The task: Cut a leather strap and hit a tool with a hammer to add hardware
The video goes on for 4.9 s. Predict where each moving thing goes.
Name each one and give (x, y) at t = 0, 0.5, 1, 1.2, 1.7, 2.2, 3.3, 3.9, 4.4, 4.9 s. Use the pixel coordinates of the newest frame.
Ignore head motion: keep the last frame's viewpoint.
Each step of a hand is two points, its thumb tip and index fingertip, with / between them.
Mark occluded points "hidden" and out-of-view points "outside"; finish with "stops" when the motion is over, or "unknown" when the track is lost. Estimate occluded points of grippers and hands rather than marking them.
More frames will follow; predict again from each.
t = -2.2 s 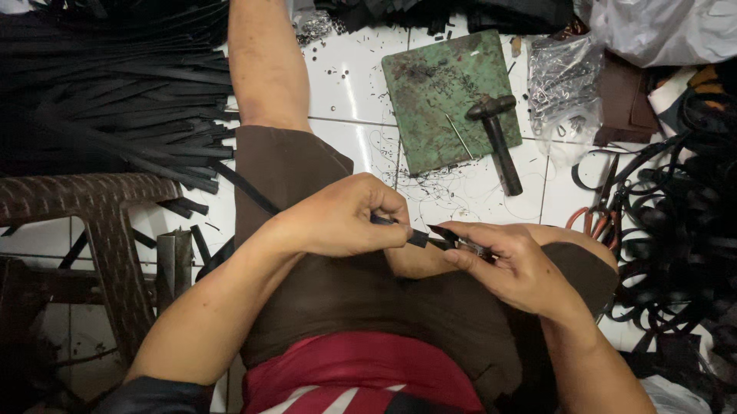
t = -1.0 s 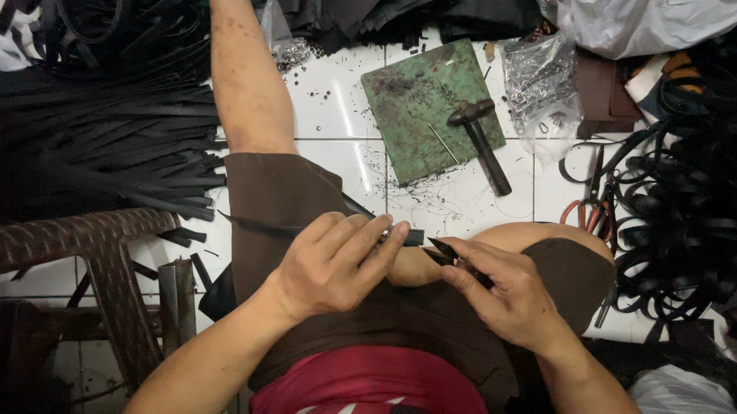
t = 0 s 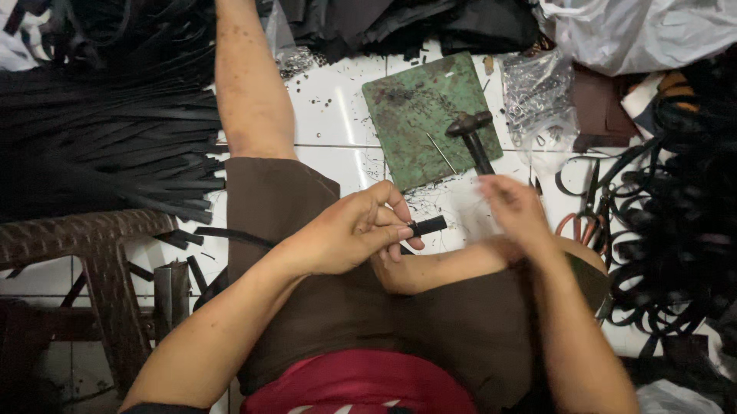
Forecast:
black leather strap with metal clasp: (263, 241) (273, 246) (261, 245) (261, 248) (268, 249) (275, 249) (303, 138) (321, 166) (329, 168) (331, 168)
left hand: (407, 234)/(410, 221) (422, 251)/(419, 242) (404, 249)/(412, 240) (404, 243)/(410, 237) (409, 245)/(413, 245) (412, 242)/(415, 243) (223, 115)/(220, 105) (381, 158)/(385, 150) (390, 162)/(391, 160) (395, 160)/(395, 161)
right hand: (483, 187)/(480, 181) (425, 243)/(412, 236) (419, 237)/(414, 232) (424, 239)/(417, 235) (424, 244)/(422, 244) (424, 242)/(422, 245) (399, 156)/(406, 165) (402, 160)/(407, 159) stops

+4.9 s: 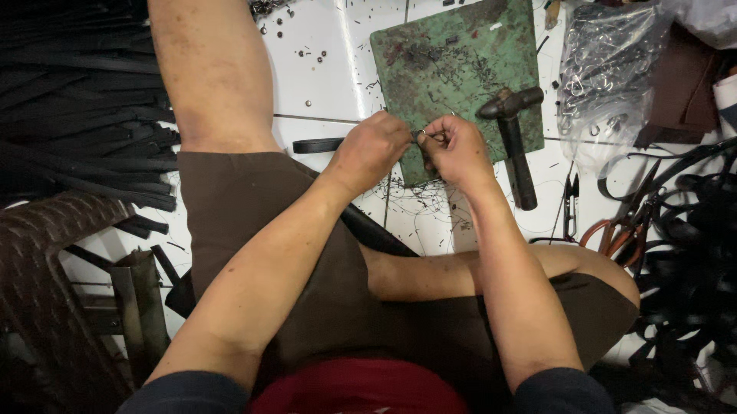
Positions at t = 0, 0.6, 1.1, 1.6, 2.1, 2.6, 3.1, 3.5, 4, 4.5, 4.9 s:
thin metal punch rod: (453, 114) (453, 114) (453, 114) (455, 125) (477, 128) (457, 124) (469, 170) (479, 158) (460, 135) (445, 130) (446, 129)
right hand: (421, 141)/(423, 136) (421, 141)/(423, 136) (420, 140)/(425, 135) (464, 156)/(468, 147) (468, 135)/(475, 127) (454, 125)/(452, 122) (475, 126)/(481, 106) (462, 163)/(460, 149) (451, 134)/(441, 133) (444, 129)/(434, 131) (442, 129)/(433, 130)

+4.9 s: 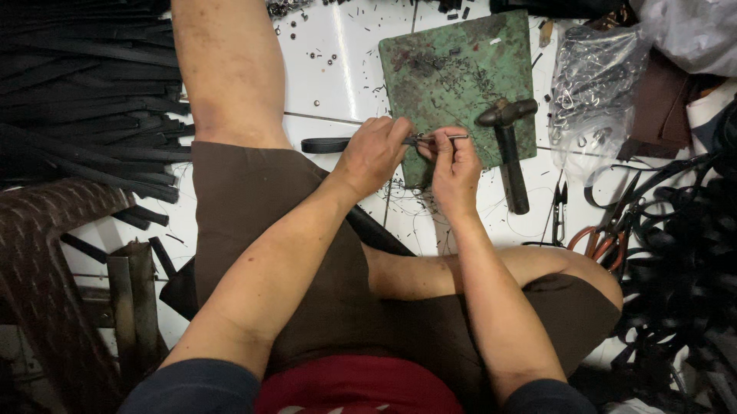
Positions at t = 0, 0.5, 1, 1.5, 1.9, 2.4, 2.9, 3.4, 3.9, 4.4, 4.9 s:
black leather strap with metal clasp: (334, 145) (333, 144) (338, 145) (337, 145) (339, 147) (340, 146) (338, 147) (331, 167) (288, 279) hidden hidden
thin metal punch rod: (442, 137) (441, 138) (432, 139) (425, 139) hidden hidden hidden hidden hidden (461, 220) (445, 221)
dark hammer: (509, 151) (509, 151) (509, 151) (510, 143) (460, 185) (462, 161) (511, 127) (512, 148) stops
left hand: (407, 145)/(403, 137) (406, 147)/(404, 134) (436, 143)/(439, 135) (420, 143)/(428, 139) (418, 146)/(421, 147) (412, 149)/(413, 150) (405, 140)/(401, 130) (435, 233)/(439, 226) (414, 329)/(415, 311) outside outside
right hand: (444, 133)/(435, 134) (441, 134)/(433, 136) (423, 143)/(420, 141) (499, 146)/(516, 139) (469, 180)/(458, 157) (461, 166)/(461, 145) (495, 142)/(500, 129) (438, 227)/(431, 232) (422, 291)/(417, 301) (455, 228)/(452, 241) (441, 214)/(441, 231)

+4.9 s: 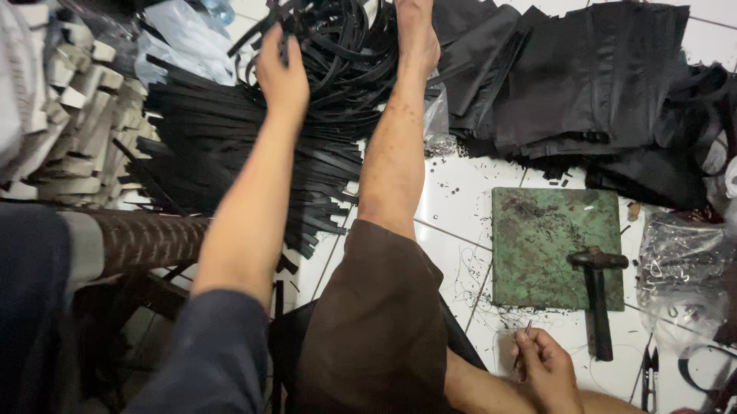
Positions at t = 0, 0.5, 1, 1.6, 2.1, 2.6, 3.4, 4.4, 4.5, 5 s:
thin metal punch rod: (524, 342) (535, 342) (579, 353) (639, 403) (596, 377) (576, 333) (553, 281) stops
black leather strap with metal loop: hidden hidden hidden hidden hidden hidden hidden (294, 26) (295, 34) (439, 137)
left hand: (297, 45)/(286, 31) (405, 316)/(400, 273) (443, 372)/(457, 328) (470, 384)/(457, 364) (438, 389)/(440, 382) (446, 369)/(448, 343) (266, 27)/(272, 23) (292, 35)/(292, 35) (303, 31)/(303, 28) (417, 160)/(426, 147)
right hand: (520, 334)/(517, 351) (530, 350)/(527, 358) (573, 352)/(569, 350) (650, 391)/(637, 388) (600, 363)/(593, 362) (553, 295)/(561, 290) (550, 287)/(558, 280) (553, 284)/(560, 280) (551, 282)/(558, 278) (527, 221)/(535, 208)

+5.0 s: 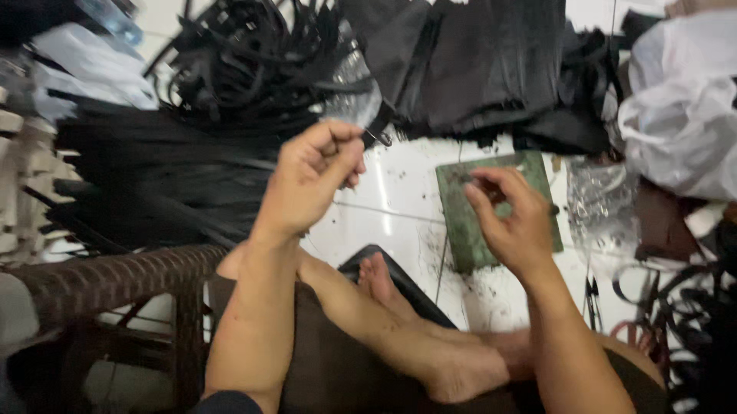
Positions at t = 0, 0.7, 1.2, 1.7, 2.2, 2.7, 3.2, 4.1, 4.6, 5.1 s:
black leather strap with metal loop: (375, 124) (334, 200) (347, 191) (398, 145) (424, 163) (443, 184) (444, 195) (395, 144) (402, 151) (429, 172)
left hand: (359, 148)/(365, 135) (357, 131)/(358, 131) (365, 143)/(368, 137) (390, 154)/(394, 154) (413, 169)/(416, 166) (433, 191)/(435, 186) (439, 200)/(440, 194) (390, 156)/(392, 155) (395, 166)/(400, 160) (417, 184)/(421, 176)
right hand: (468, 188)/(473, 175) (402, 183)/(403, 178) (390, 155)/(393, 152) (400, 168)/(398, 160) (419, 175)/(433, 163) (441, 193)/(456, 179) (447, 197)/(467, 180) (449, 197)/(450, 187) (428, 187)/(428, 185) (426, 185)/(422, 184)

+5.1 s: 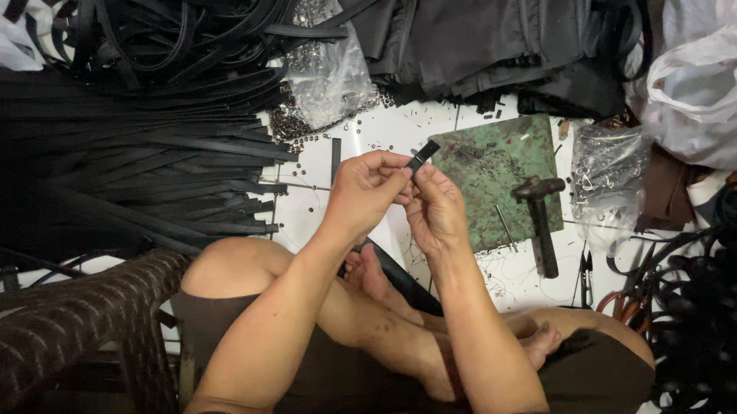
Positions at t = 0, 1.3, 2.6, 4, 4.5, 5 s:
black leather strap with metal loop: (420, 158) (333, 209) (332, 197) (335, 191) (336, 191) (337, 185)
left hand: (408, 177)/(412, 164) (413, 187)/(417, 175) (417, 202)/(424, 200) (423, 209)/(425, 198) (424, 209)/(430, 201) (421, 204)/(427, 207)
right hand: (416, 171)/(412, 170) (425, 181)/(424, 180) (426, 194)/(426, 182) (431, 207)/(426, 186) (439, 206)/(430, 188) (441, 210)/(435, 195)

